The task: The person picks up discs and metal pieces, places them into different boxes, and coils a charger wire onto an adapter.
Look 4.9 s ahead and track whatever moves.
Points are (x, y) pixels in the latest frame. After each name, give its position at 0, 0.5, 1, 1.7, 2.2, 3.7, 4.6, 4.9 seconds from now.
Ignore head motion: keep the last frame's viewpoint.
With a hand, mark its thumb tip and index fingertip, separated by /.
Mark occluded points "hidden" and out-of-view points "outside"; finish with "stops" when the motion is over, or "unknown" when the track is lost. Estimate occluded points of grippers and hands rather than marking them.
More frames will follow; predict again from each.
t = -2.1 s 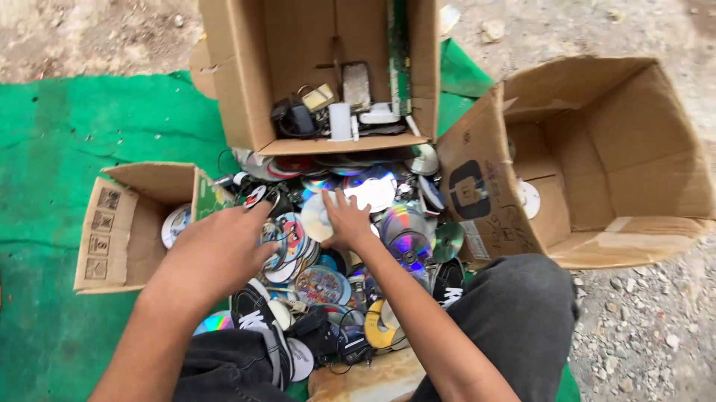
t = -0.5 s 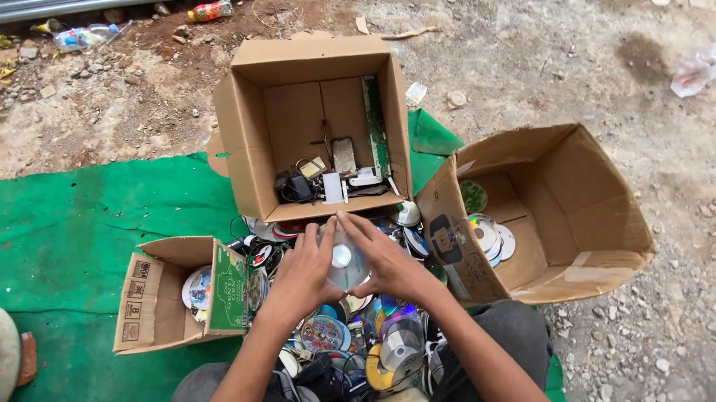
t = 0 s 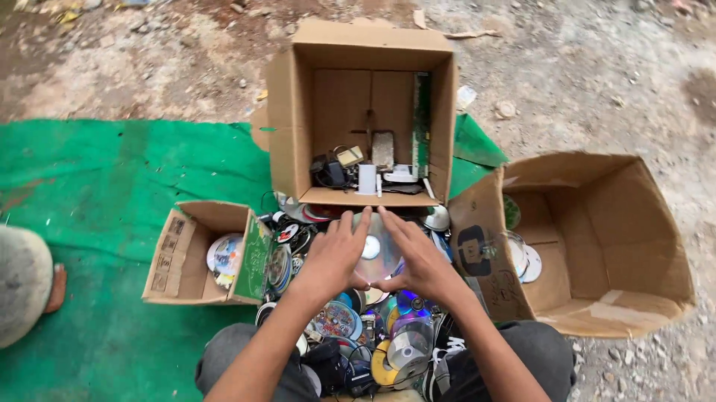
shiny silver disc: (373, 248) (294, 238) (209, 255) (227, 254) stops
disc printed with small red pictures: (279, 265) (279, 265) (279, 265) (279, 265) (279, 265) (279, 265) (276, 278) (294, 264)
left hand: (364, 289)/(366, 211) (253, 289)/(240, 289) (251, 293)/(257, 291) (250, 296)/(252, 294) (243, 293)/(240, 284) (253, 307)/(253, 310) (319, 349)/(320, 359) (328, 350)/(327, 359)
right hand: (378, 291)/(382, 211) (301, 275)/(299, 200) (219, 281)/(204, 232) (241, 268)/(223, 239) (239, 260)/(238, 251) (317, 269)/(313, 266) (268, 300)/(271, 253) (291, 298)/(284, 249)

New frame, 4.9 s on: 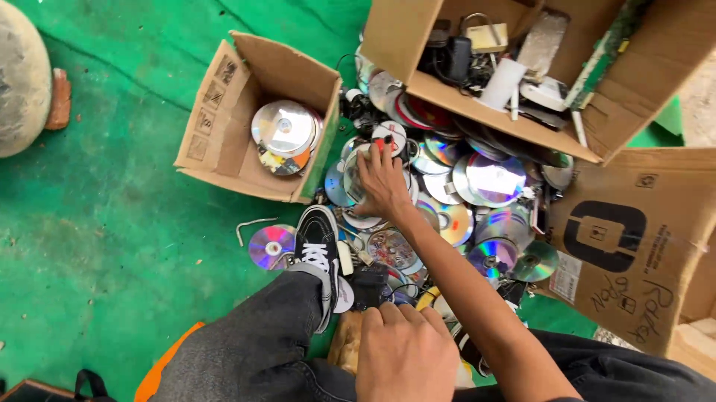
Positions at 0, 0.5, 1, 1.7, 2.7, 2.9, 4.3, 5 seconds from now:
disc printed with small red pictures: (366, 173) (473, 197) (627, 233) outside outside outside (656, 277) (342, 160)
left hand: (427, 328)/(421, 336) (459, 356)/(446, 339) (448, 305)/(448, 266) (547, 315)/(646, 206) (532, 289)/(601, 188) (533, 288)/(598, 186) (333, 208)/(293, 193) (312, 189)/(301, 184)
right hand: (352, 212)/(361, 151) (427, 217)/(464, 169) (514, 222)/(563, 147) (570, 342)/(680, 242) (569, 316)/(680, 215) (571, 314)/(691, 206) (543, 289)/outside (357, 217)/(363, 107)

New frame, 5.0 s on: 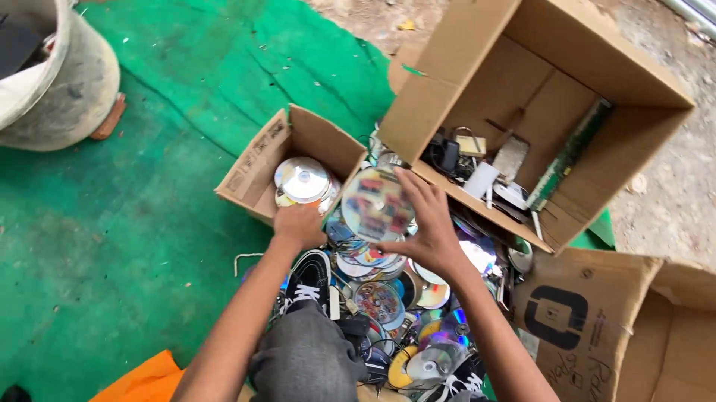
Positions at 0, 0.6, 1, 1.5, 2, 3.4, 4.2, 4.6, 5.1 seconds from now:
disc printed with small red pictures: (378, 205) (301, 180) (299, 174) (306, 181) stops
white disc with X logo: (432, 264) (432, 264) (432, 264) (432, 264) (438, 256) (492, 265) (554, 287) (533, 284) (536, 280)
small cardboard box with green side: (291, 168) (290, 166) (292, 163) (298, 171) (304, 180) stops
left hand: (324, 232)/(313, 227) (319, 231)/(311, 232) (319, 228)/(309, 224) (319, 233)/(305, 222) (454, 249)/(437, 222) (473, 299)/(482, 254) (523, 317)/(556, 242) (491, 319)/(520, 235) (393, 228)/(373, 200)
right hand: (374, 255)/(396, 173) (309, 201)/(310, 162) (303, 179)/(308, 169) (406, 251)/(406, 248) (460, 276)/(455, 269) (479, 305)/(518, 240) (556, 355)/(644, 268) (543, 355)/(605, 266) (524, 342)/(591, 252)

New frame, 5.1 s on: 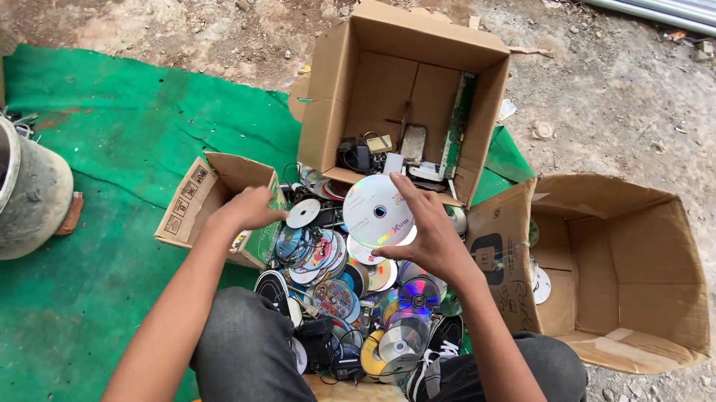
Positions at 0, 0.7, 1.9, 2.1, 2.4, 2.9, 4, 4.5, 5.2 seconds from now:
white disc with X logo: (379, 211) (253, 207) (239, 208) stops
left hand: (288, 216)/(274, 202) (262, 240)/(256, 238) (261, 241)/(258, 240) (259, 240)/(255, 235) (270, 238)/(244, 211) (376, 237)/(368, 221) (338, 217)/(337, 224) (350, 205)/(351, 186) (425, 234)/(419, 174)
right hand: (376, 258)/(393, 173) (258, 243)/(260, 181) (237, 200)/(237, 192) (266, 201)/(263, 194) (350, 226)/(349, 218) (403, 230)/(402, 222) (333, 221)/(324, 239) (353, 215)/(360, 214) (454, 177)/(438, 176)

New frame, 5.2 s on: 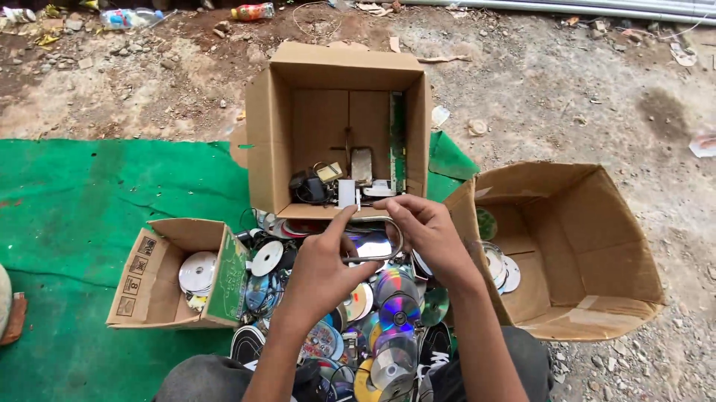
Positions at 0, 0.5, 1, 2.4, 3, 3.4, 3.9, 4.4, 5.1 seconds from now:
oval metal loop: (371, 239) (355, 249) (341, 245) (354, 245) (353, 217) (347, 171) (331, 172) hidden hidden
left hand: (375, 267)/(357, 209) (371, 271)/(348, 224) (341, 273)/(316, 221) (327, 237)/(339, 232) (326, 206)/(345, 211) (343, 235)/(331, 216) (345, 244)/(329, 212) (352, 236)/(334, 219) (344, 262)/(351, 251)
right hand: (388, 206)/(374, 207) (376, 235)/(368, 217) (374, 247)/(367, 227) (378, 232)/(371, 213) (375, 208)/(373, 214) (346, 178)/(351, 187) (330, 175)/(332, 184) (345, 178)/(343, 173) (391, 252)/(382, 242)

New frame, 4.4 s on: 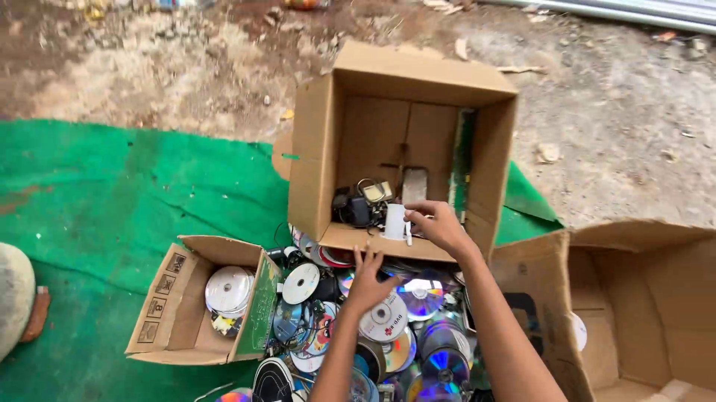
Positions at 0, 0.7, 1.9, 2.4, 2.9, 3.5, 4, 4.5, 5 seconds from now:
black charger adapter with wire: (327, 288) hidden hidden (320, 290) (320, 302) (349, 363) (425, 390) (462, 380) outside
left hand: (406, 282)/(383, 254) (422, 357)/(427, 336) (317, 380)/(331, 367) outside/(298, 396) outside/(306, 393) (307, 400)/(320, 376) (327, 385)/(332, 363) (372, 362)/(382, 360) (443, 390)/outside
right hand: (407, 215)/(404, 207) (487, 355)/(474, 336) (367, 331)/(358, 326) (331, 296)/(324, 277) (338, 312)/(336, 292) (356, 361)/(369, 328) outside/(432, 370) outside/(478, 381) outside/(450, 386)

